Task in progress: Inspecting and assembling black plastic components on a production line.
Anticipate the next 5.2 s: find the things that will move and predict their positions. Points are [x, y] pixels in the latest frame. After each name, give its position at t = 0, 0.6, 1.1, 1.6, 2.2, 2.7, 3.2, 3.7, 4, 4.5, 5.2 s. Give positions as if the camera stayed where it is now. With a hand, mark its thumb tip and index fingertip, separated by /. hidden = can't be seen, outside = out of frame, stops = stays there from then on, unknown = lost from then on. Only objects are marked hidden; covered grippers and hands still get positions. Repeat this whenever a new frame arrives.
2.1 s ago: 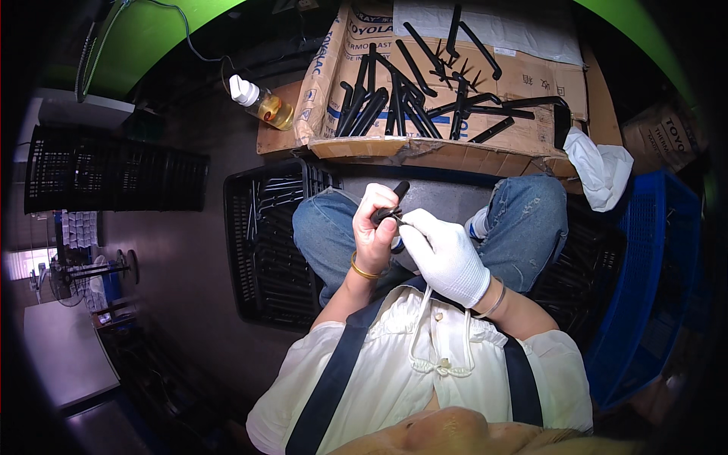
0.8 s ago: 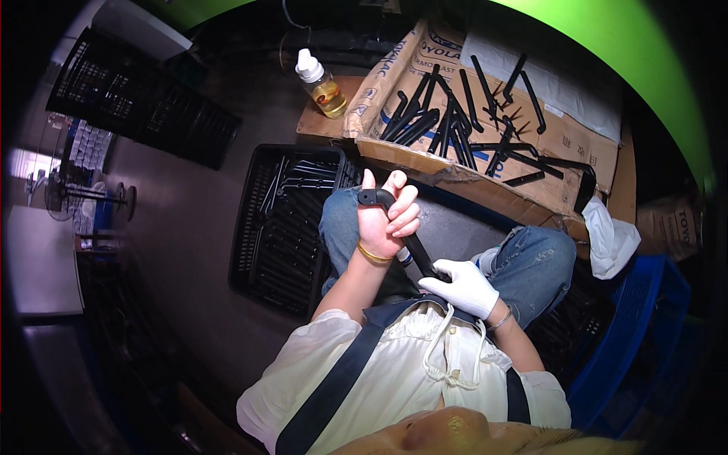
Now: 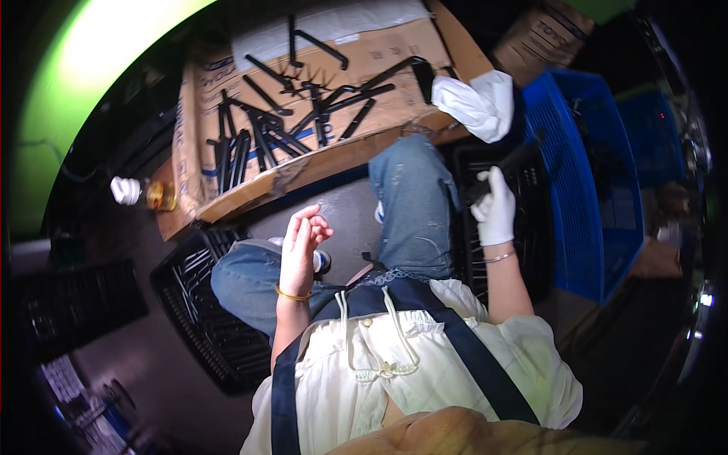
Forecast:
black L-shaped plastic handle: [500, 165] [494, 203] [489, 203] [490, 218] hidden hidden hidden hidden hidden hidden hidden
small black trimming knife: hidden hidden hidden hidden hidden [476, 198] [439, 198] [445, 201] stops
black L-shaped plastic handle: hidden hidden hidden hidden hidden hidden hidden [496, 202] [519, 194] [529, 186] [530, 193]
left hand: [306, 219]/[317, 207] [352, 212]/[362, 206] [369, 204]/[368, 191] [440, 215]/[448, 194] [426, 213]/[429, 197] [461, 237]/[470, 212] [452, 208]/[453, 209] [457, 211]/[457, 211] stops
right hand: [494, 169]/[483, 180] [479, 198]/[475, 209] [485, 208]/[484, 197] [486, 231]/[486, 222] [488, 251]/[489, 235] [494, 209]/[490, 194] [493, 193]/[493, 178] [496, 211]/[495, 202] [515, 219]/[525, 211] [517, 198]/[534, 186] [490, 279]/[497, 276]

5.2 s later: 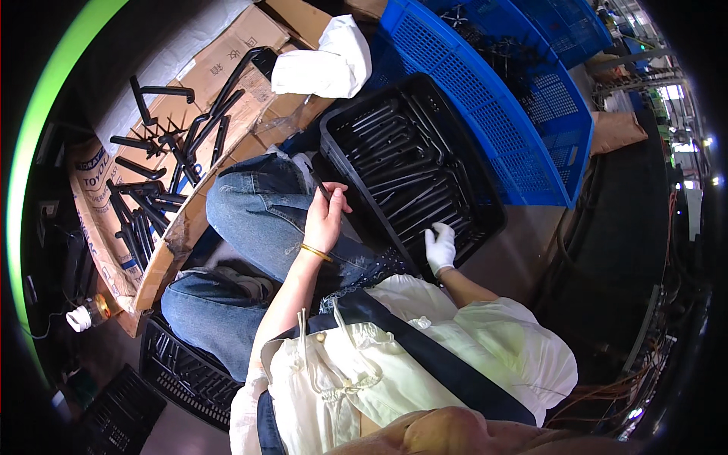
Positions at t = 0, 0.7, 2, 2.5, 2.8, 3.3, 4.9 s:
small black trimming knife: [322, 188] [320, 188] [318, 182] [281, 186] [315, 137] [320, 153] hidden
spiky black plastic sprues: [165, 136] [165, 136] [165, 136] [165, 136] [165, 136] [154, 137] [378, 22]
black L-shaped plastic handle: [184, 163] [184, 163] [184, 163] [184, 163] [184, 163] [184, 163] [200, 148]
left hand: [339, 190]/[343, 188] [337, 192]/[343, 190] [336, 190]/[341, 188] [301, 208]/[291, 190] [184, 178]/[178, 175] [179, 127]/[162, 112] [188, 151]/[173, 134]
right hand: [428, 230]/[435, 224] [422, 209]/[427, 212] [432, 197]/[449, 178] [279, 187]/[270, 189] [304, 150]/[294, 149] [305, 166]/[295, 165] [359, 24]/[337, 33]

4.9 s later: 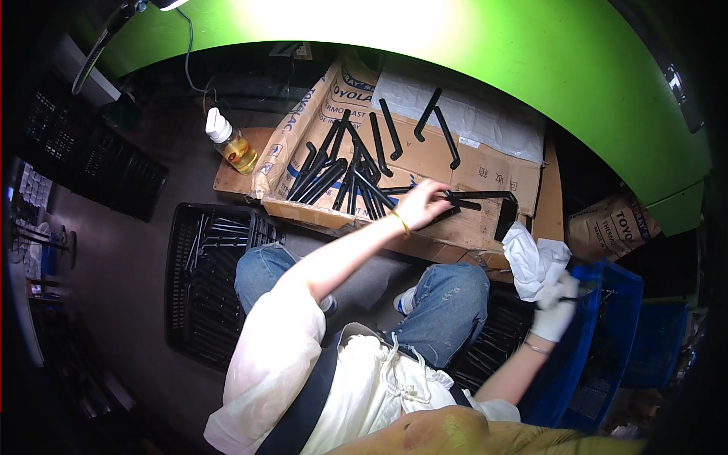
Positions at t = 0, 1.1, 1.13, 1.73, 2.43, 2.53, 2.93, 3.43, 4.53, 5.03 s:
small black trimming knife: hidden [374, 269] [370, 270] [378, 276] [339, 299] [339, 299] [340, 302] [341, 306] hidden [370, 271]
black L-shaped plastic handle: [430, 207] [356, 202] [350, 204] [358, 236] [374, 257] [374, 257] [377, 259] [380, 265] [391, 249] [364, 243]
left hand: [436, 209]/[441, 187] [350, 248]/[350, 224] [354, 255]/[358, 232] [343, 278]/[354, 258] [323, 270]/[355, 268] [323, 270]/[355, 268] [325, 272]/[356, 271] [328, 272]/[361, 276] [366, 295]/[356, 274] [351, 289]/[353, 278]
right hand: [574, 280]/[563, 271] [358, 268]/[360, 258] [355, 269]/[360, 258] [383, 291]/[378, 275] [347, 307]/[351, 307] [347, 306]/[351, 308] [346, 309]/[353, 308] [351, 309]/[356, 308] [364, 267]/[366, 263] [353, 275]/[350, 267]

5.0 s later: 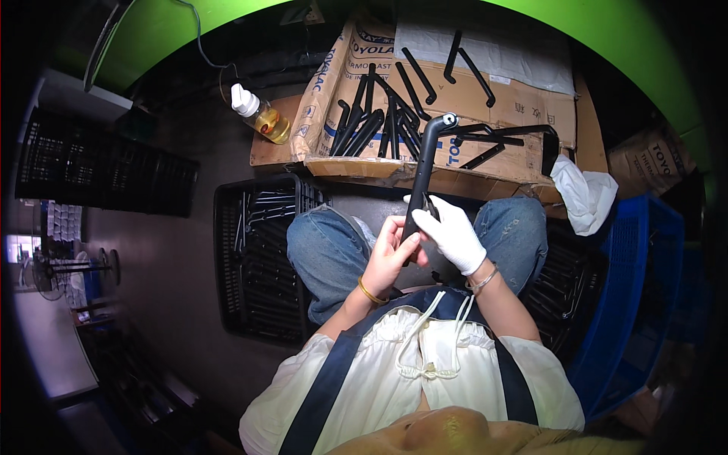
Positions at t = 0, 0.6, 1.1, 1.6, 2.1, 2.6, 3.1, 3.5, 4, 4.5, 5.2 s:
small black trimming knife: [432, 209] [411, 228] [410, 229] hidden hidden hidden hidden hidden hidden hidden hidden
black L-shaped plastic handle: [422, 182] [408, 181] [411, 181] [411, 182] [408, 183] [407, 183] [402, 182] [406, 183] [406, 183] [409, 185] [411, 194]
left hand: [415, 230]/[415, 220] [398, 227]/[401, 217] [403, 229]/[401, 217] [403, 231]/[397, 218] [402, 232]/[398, 219] [402, 231]/[397, 219] [398, 230]/[395, 219] [401, 231]/[397, 220] [399, 232]/[398, 221] [401, 236]/[396, 224] [401, 232]/[404, 234]
right hand: [416, 214]/[411, 209] [414, 238]/[420, 239] [417, 240]/[420, 242] [415, 240]/[415, 245] [412, 245]/[415, 247] [408, 247]/[410, 249] [409, 242]/[411, 247] [407, 244]/[411, 249] [411, 246]/[410, 255] [411, 250]/[411, 256] [433, 234]/[431, 232]

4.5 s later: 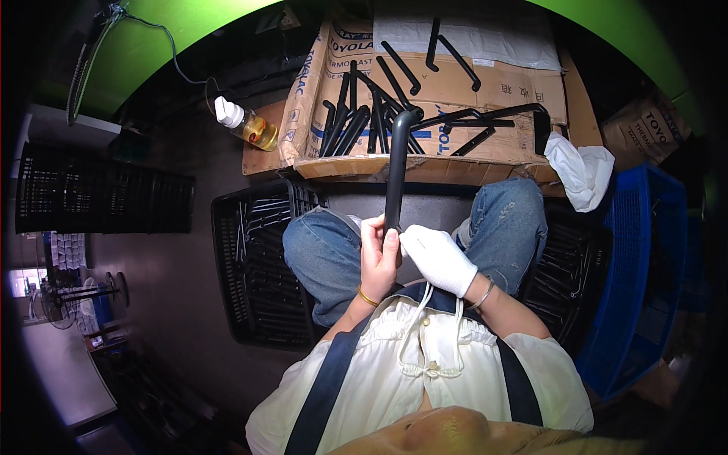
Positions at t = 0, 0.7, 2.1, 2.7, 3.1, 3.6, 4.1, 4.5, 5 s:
small black trimming knife: hidden hidden [487, 167] [426, 209] [403, 234] [406, 235] [420, 216] [405, 227] [412, 223]
black L-shaped plastic handle: [396, 179] [399, 187] [415, 199] [393, 234] [394, 234] [397, 234] [385, 224] [387, 234] [374, 245]
left hand: [393, 231]/[388, 219] [393, 227]/[397, 229] [395, 236]/[408, 240] [395, 235]/[403, 223] [397, 235]/[405, 230] [404, 237]/[402, 234] [375, 212]/[387, 205] [381, 235]/[399, 227] [375, 245]/[384, 246]
right hand: [404, 244]/[406, 250] [424, 225]/[423, 224] [469, 171]/[475, 152] [426, 217]/[419, 219] [413, 246]/[411, 241] [416, 243]/[415, 243] [402, 224]/[406, 203] [390, 240]/[387, 228] [399, 235]/[395, 236]

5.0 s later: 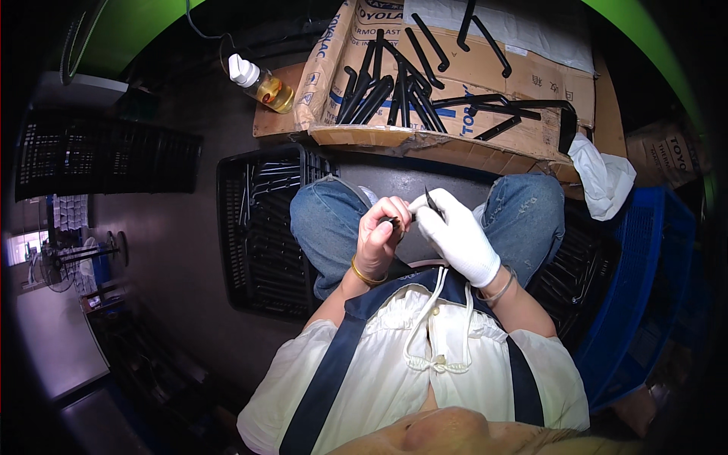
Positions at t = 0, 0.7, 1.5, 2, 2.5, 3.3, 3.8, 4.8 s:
small black trimming knife: [433, 205] [394, 230] [432, 208] [389, 214] [418, 196] [450, 193] [443, 241] [461, 189]
black L-shaped plastic handle: [389, 224] [400, 207] [394, 202] [395, 203] [371, 209] [410, 227] [390, 220] [246, 204]
left hand: [391, 224]/[399, 226] [374, 217]/[394, 223] [370, 221]/[389, 232] [363, 197]/[387, 214] [353, 187]/[376, 212] [383, 176]/[385, 210] [352, 161]/[355, 198] [233, 204]/[248, 196]
right hand: [418, 217]/[413, 217] [402, 248]/[399, 242] [434, 215]/[426, 228] [397, 234]/[390, 231] [404, 204]/[398, 195] [435, 199]/[432, 202] [427, 254]/[431, 253] [448, 193]/[442, 189]

